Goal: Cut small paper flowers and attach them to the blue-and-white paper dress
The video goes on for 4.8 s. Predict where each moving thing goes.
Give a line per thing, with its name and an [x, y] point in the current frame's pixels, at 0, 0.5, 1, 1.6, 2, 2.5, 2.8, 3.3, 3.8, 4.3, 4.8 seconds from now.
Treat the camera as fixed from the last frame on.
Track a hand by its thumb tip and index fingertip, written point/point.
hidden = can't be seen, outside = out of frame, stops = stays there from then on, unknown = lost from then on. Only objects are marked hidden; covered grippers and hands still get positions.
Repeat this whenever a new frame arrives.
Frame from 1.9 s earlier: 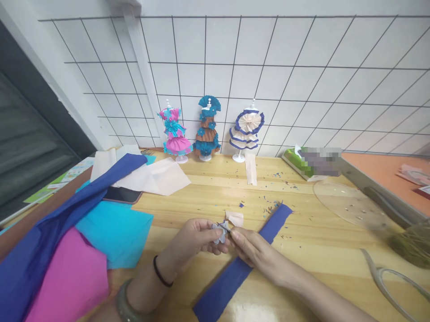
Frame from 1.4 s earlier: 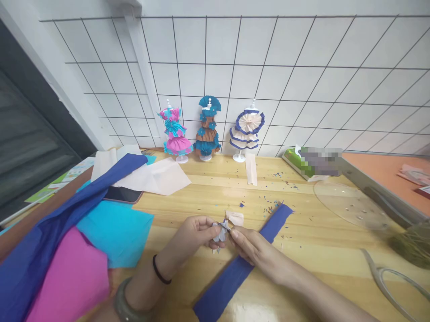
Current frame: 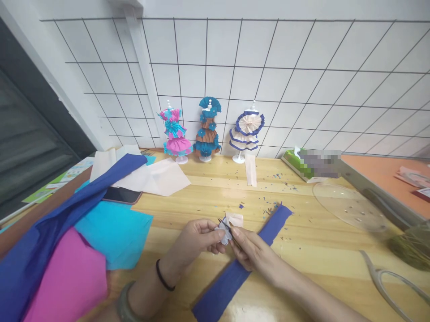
small pale blue paper flower: [224, 233] [224, 234] [224, 235] [225, 235] [223, 236] [223, 236] [223, 236] [222, 237] [222, 239] [221, 243] [217, 248]
yellow-and-black thread snips: [229, 229] [229, 229] [229, 230] [230, 230] [229, 230] [229, 231] [229, 231] [228, 230] [228, 231] [229, 236] [228, 240]
left hand: [227, 232]/[224, 240] [226, 232]/[224, 240] [225, 234]/[223, 240] [226, 234]/[225, 238] [224, 229]/[222, 234] [224, 229]/[223, 233] [222, 229]/[222, 234] [224, 232]/[221, 235] [225, 234]/[219, 237] [222, 239]/[219, 240] [221, 244]/[216, 245]
right hand: [233, 228]/[235, 251] [233, 230]/[232, 252] [233, 231]/[229, 253] [233, 231]/[226, 252] [231, 231]/[235, 253] [232, 230]/[240, 252] [232, 230]/[241, 253] [233, 232]/[241, 254] [234, 233]/[243, 256] [233, 237]/[244, 257] [232, 243]/[241, 260]

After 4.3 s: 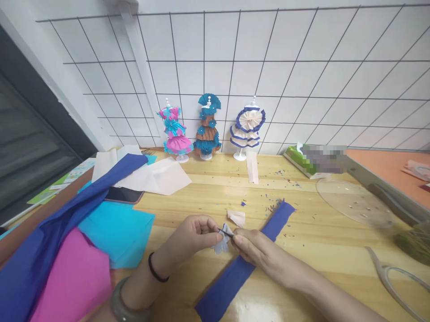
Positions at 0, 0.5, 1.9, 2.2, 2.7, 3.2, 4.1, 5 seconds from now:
small pale blue paper flower: [222, 241] [219, 246] [223, 227] [219, 220] [244, 240] [250, 214] [225, 187] [225, 189]
yellow-and-black thread snips: [230, 234] [230, 238] [247, 210] [302, 198] [328, 229] stops
left hand: [224, 237]/[221, 238] [222, 242]/[217, 243] [225, 225]/[224, 233] [220, 220]/[220, 227] [250, 242]/[244, 250] [238, 202]/[241, 211] [226, 180]/[223, 186] [214, 204]/[218, 208]
right hand: [235, 235]/[247, 255] [234, 241]/[243, 258] [238, 210]/[237, 217] [298, 203]/[301, 208] [280, 245]/[270, 227] [257, 209]/[252, 210] [225, 182]/[226, 178] [236, 185]/[230, 180]

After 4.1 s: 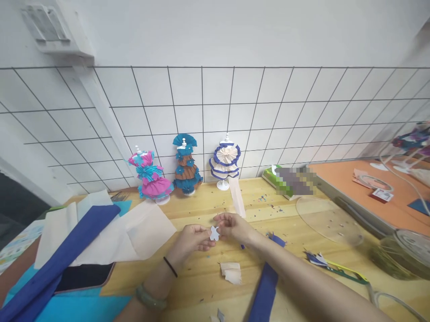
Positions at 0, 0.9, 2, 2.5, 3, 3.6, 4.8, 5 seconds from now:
small pale blue paper flower: [214, 233] [216, 235] [216, 235] [214, 235] [213, 235] [212, 237] [222, 256] [221, 261]
left hand: [215, 231]/[213, 236] [206, 263]/[211, 266] [182, 274]/[179, 288] [202, 250]/[204, 238] [208, 238]/[205, 221] [206, 239]/[203, 221] [216, 253]/[219, 222] [217, 259]/[217, 227]
right hand: [215, 231]/[215, 222] [226, 230]/[219, 224] [239, 232]/[233, 226] unknown

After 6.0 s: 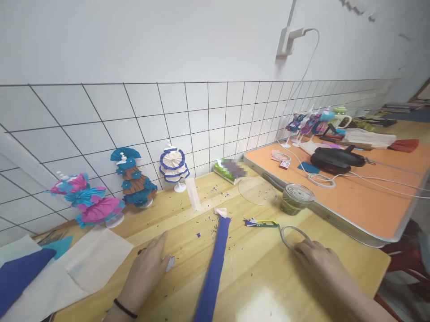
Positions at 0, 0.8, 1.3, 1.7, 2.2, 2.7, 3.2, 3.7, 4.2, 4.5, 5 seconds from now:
thin roll of double-sided tape: [296, 241] [220, 254] [230, 244] [233, 239] [242, 246] [257, 249] [254, 235] [250, 239] [250, 242] [251, 252] [248, 253]
left hand: [165, 255]/[166, 233] [196, 248]/[196, 243] [197, 277]/[207, 284] [202, 304]/[215, 297] [204, 262]/[210, 265] [240, 288]/[242, 300] [233, 266]/[239, 280] [230, 266]/[230, 282] [225, 273]/[214, 277] [226, 274]/[214, 274] [223, 271]/[215, 274]
right hand: [298, 251]/[302, 262] [233, 273]/[225, 279] [238, 262]/[230, 263] [237, 258]/[233, 259] [240, 260]/[243, 267] [251, 256]/[257, 266] [247, 244]/[250, 251] [247, 252]/[245, 256] [244, 255]/[244, 260] [247, 256]/[250, 267] [261, 227]/[258, 230]

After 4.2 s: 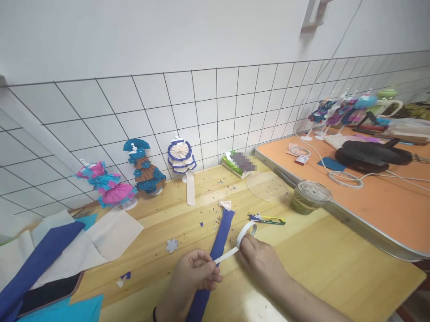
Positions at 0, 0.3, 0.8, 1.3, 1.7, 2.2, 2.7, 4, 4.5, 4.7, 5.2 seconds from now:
yellow-and-black thread snips: [258, 218] [258, 218] [258, 218] [260, 214] [260, 211] [258, 214] [253, 213] [253, 254] [251, 251] [257, 235] [246, 235]
thin roll of double-sided tape: [247, 236] [247, 246] [243, 245] stops
small blue-and-white paper scrap: hidden hidden hidden hidden [248, 219] [248, 219] [248, 219] [245, 273] [240, 269] [244, 247] [247, 210]
left hand: [219, 262]/[209, 263] [220, 263]/[210, 261] [218, 260]/[212, 261] [221, 262]/[214, 262] [218, 263]/[213, 263] [217, 265]/[213, 265] [219, 256]/[221, 269] [241, 267]/[229, 242] [237, 262]/[228, 243] [232, 258]/[224, 244] [219, 253]/[217, 249]
right hand: [243, 247]/[243, 253] [246, 250]/[248, 260] [264, 223]/[261, 226] [268, 212]/[264, 216] [270, 212]/[264, 214] [263, 211]/[261, 215] [256, 212]/[254, 218] [251, 263]/[249, 269] [240, 269]/[242, 273] [247, 245]/[247, 247] [236, 239]/[242, 252]

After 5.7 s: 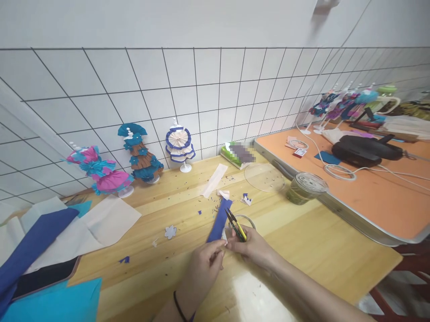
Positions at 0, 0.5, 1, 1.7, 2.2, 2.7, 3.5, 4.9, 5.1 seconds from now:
yellow-and-black thread snips: [236, 226] [239, 229] [240, 230] [244, 231] [244, 232] [241, 237] [240, 237] [238, 245] [240, 241]
left hand: [224, 253]/[229, 246] [227, 251]/[231, 245] [228, 252]/[233, 251] [234, 251]/[234, 248] [232, 248]/[235, 249] [233, 249]/[235, 247] [233, 248]/[234, 249] [231, 249]/[231, 253] [231, 250]/[232, 256]
right hand: [225, 242]/[235, 238] [228, 244]/[237, 242] [229, 246]/[238, 243] [232, 245]/[240, 245] [231, 245]/[238, 247] [231, 245]/[232, 247] [231, 243]/[231, 246] [230, 247]/[230, 257] [232, 243]/[237, 257]

